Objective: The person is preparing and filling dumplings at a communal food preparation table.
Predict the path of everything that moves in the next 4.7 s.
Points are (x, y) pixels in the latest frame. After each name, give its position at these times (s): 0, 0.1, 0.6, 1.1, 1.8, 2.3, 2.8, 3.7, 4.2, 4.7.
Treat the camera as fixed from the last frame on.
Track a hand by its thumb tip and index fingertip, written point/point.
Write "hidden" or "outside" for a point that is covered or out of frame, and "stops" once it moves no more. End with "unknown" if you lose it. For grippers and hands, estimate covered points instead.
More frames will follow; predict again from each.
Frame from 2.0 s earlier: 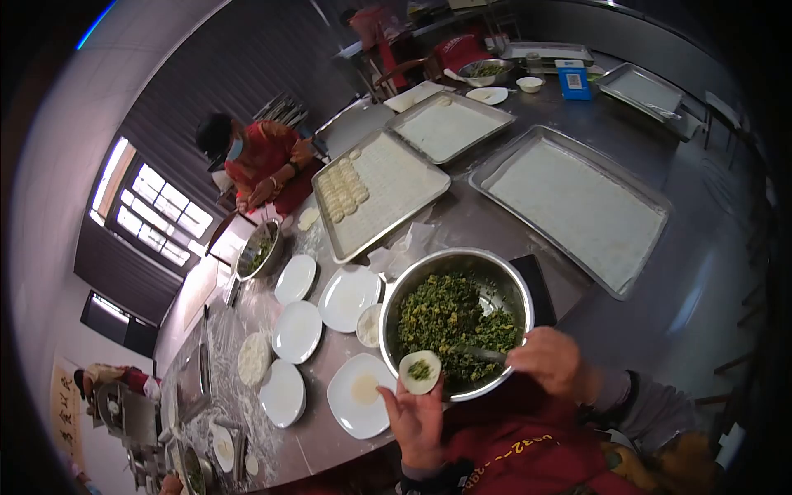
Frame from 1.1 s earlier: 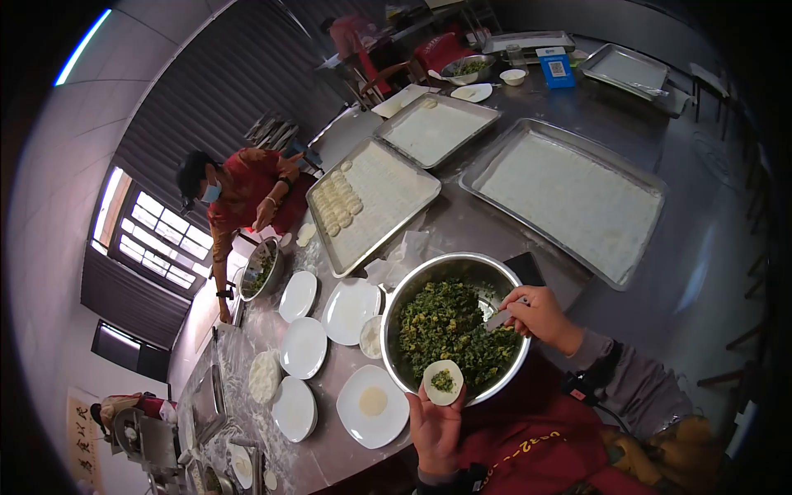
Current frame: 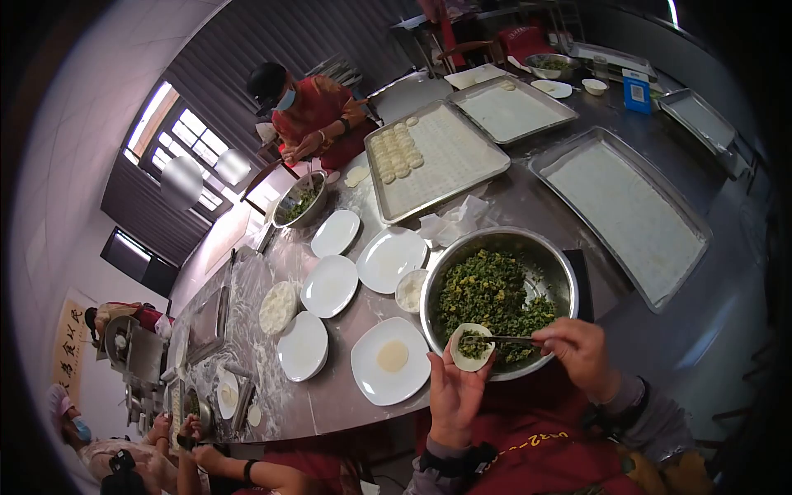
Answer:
round dumpling wrapper: (471, 346) (473, 350) (456, 361) (470, 374) (495, 378) (481, 380) (493, 376) (498, 380) (499, 382) (503, 385)
flat metal filling spatula: (512, 339) (515, 336) (526, 316) (565, 317) stops
left hand: (427, 353)/(462, 330) (425, 357)/(464, 333) (422, 367)/(451, 343) (438, 370)/(467, 352) (495, 389)/(498, 359) (487, 392)/(474, 364) (498, 390)/(480, 361) (505, 389)/(498, 366) (504, 387)/(501, 362) (510, 390)/(503, 361)
right hand: (547, 344)/(538, 333) (549, 326)/(538, 324) (568, 309)/(562, 309) (575, 333)/(563, 318) (518, 382)/(518, 376) (517, 370)/(517, 361) (513, 382)/(517, 367) (516, 380)/(520, 372) stops

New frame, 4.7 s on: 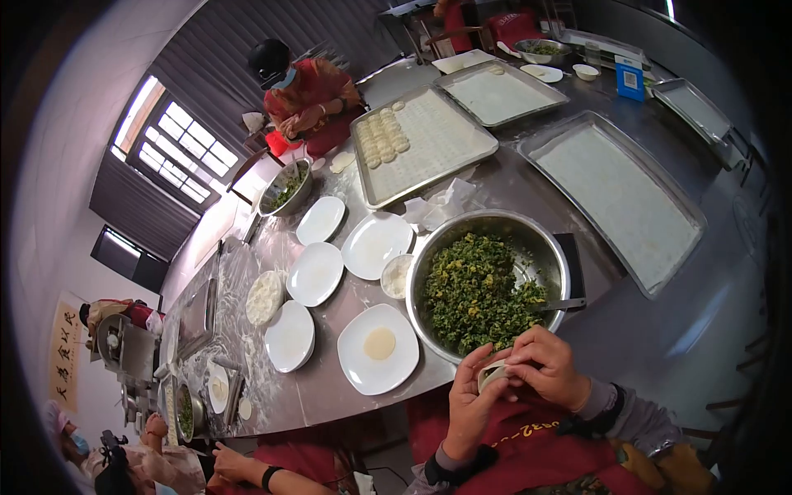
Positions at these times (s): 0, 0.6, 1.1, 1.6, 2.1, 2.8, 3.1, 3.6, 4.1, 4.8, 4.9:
round dumpling wrapper: (493, 374) (495, 372) (495, 374) (489, 370) (495, 372) (498, 374) (498, 374) (498, 378) (512, 390) (503, 380) (503, 380)
right hand: (511, 368)/(512, 358) (506, 368)/(507, 358) (504, 375)/(507, 365) (502, 374)/(504, 363) (501, 373)/(502, 363) (496, 374)/(499, 364) (495, 372)/(499, 362) (494, 386)/(486, 354) (502, 388)/(491, 379) (507, 381)/(496, 369) (507, 378)/(498, 367)

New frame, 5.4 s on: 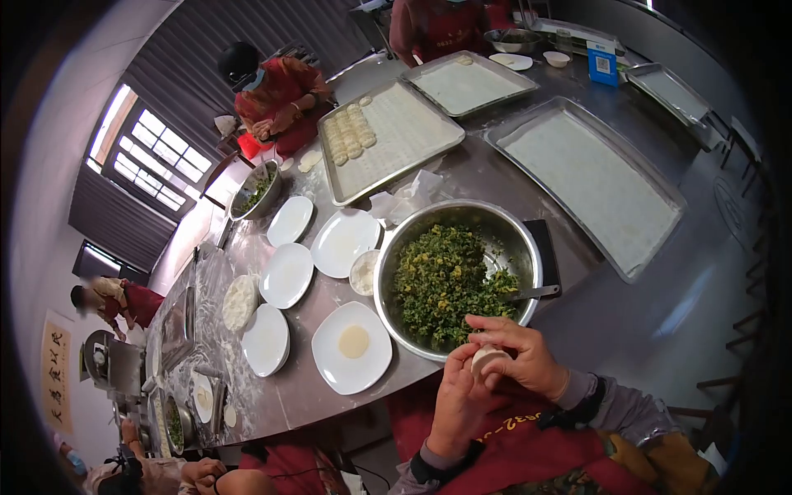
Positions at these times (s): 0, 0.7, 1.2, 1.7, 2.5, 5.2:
round dumpling wrapper: (488, 361) (492, 365) (483, 372) (483, 383) (494, 372) hidden
left hand: (463, 372)/(475, 343) (454, 368)/(488, 343) (450, 369)/(486, 343) (458, 367)/(493, 350) (447, 367)/(480, 336) unknown
right hand: (485, 363)/(475, 344) (499, 358)/(487, 335) (487, 370)/(474, 353) (488, 380)/(480, 378) (497, 380)/(481, 355) unknown

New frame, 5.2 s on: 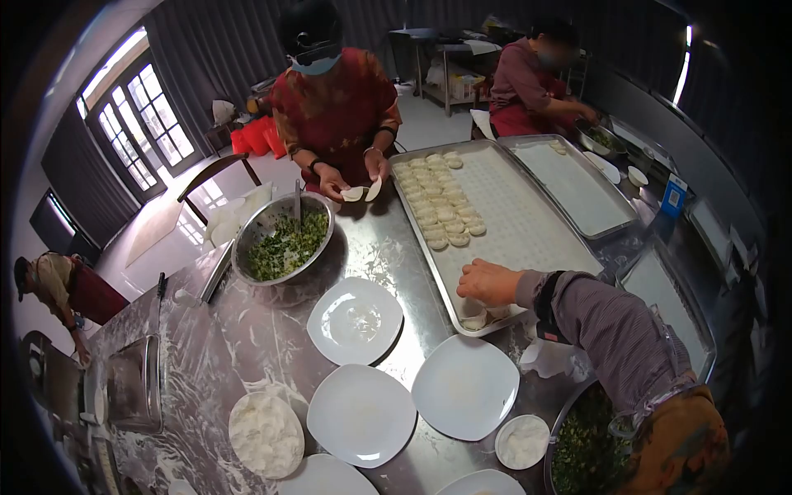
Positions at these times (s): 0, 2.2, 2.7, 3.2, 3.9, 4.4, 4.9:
flat metal filling spatula: (645, 447) (645, 447) (645, 447) (645, 447) (638, 443) (633, 436) (622, 440)

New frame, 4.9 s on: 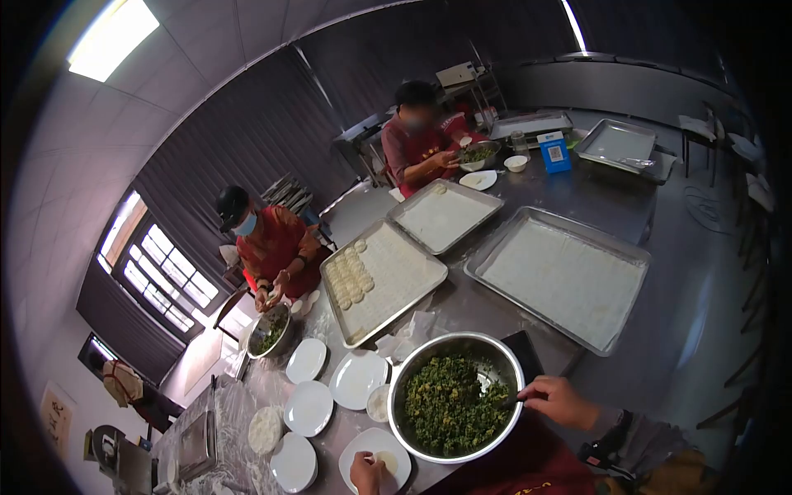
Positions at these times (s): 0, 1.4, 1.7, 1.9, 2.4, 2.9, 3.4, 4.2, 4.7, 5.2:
round dumpling wrapper: (385, 463) (383, 476) (407, 471) (421, 463) (445, 434) (454, 422) (449, 426) (441, 432) (440, 434) (459, 439)
flat metal filling spatula: (520, 397) (502, 367) (487, 378) (490, 377) (504, 372) (482, 408) (482, 404) (491, 400) (516, 390) (491, 416)
left hand: (381, 461)/(370, 458) (378, 484)/(377, 471) (401, 479)/(398, 463) (406, 472)/(413, 455) (418, 442)/(438, 425) (423, 429)/(445, 409) (414, 436)/(441, 414) (406, 443)/(432, 421) (409, 444)/(431, 423) (418, 447)/(450, 425)
right hand: (525, 407)/(521, 394) (498, 367)/(499, 365) (489, 383)/(488, 382) (492, 378)/(489, 380) (507, 362)/(502, 365) (502, 414)/(495, 407) (505, 400)/(496, 397) (499, 386)/(492, 389) (517, 383)/(510, 384) (503, 393)/(497, 398)

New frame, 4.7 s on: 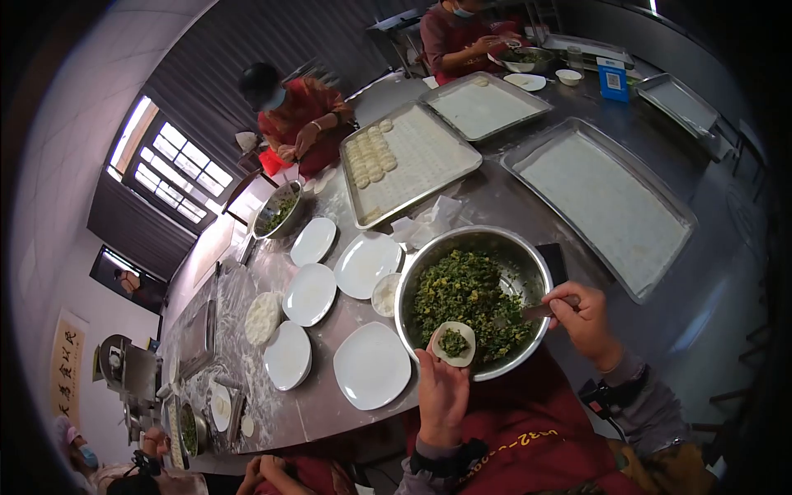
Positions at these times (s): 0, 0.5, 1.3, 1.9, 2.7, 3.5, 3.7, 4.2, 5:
round dumpling wrapper: (453, 344) (474, 355) (472, 364) (437, 375) (476, 378) stops
flat metal filling spatula: (544, 309) (512, 334) (518, 330) (526, 301) (539, 328) stops
left hand: (416, 351)/(444, 328) (426, 358)/(466, 335) (430, 362)/(469, 340) (402, 376)/(431, 351) (431, 378)/(471, 357) (485, 385)/(479, 363) (478, 384)/(470, 358) (467, 380)/(461, 358) (480, 381)/(477, 362)
right hand: (554, 302)/(546, 301) (536, 309)/(527, 314) (534, 304)/(532, 305) (554, 293)/(544, 292) (496, 396)/(494, 391) (489, 371)/(494, 363) (502, 364)/(506, 352) (493, 376)/(495, 364) (498, 376)/(500, 367)

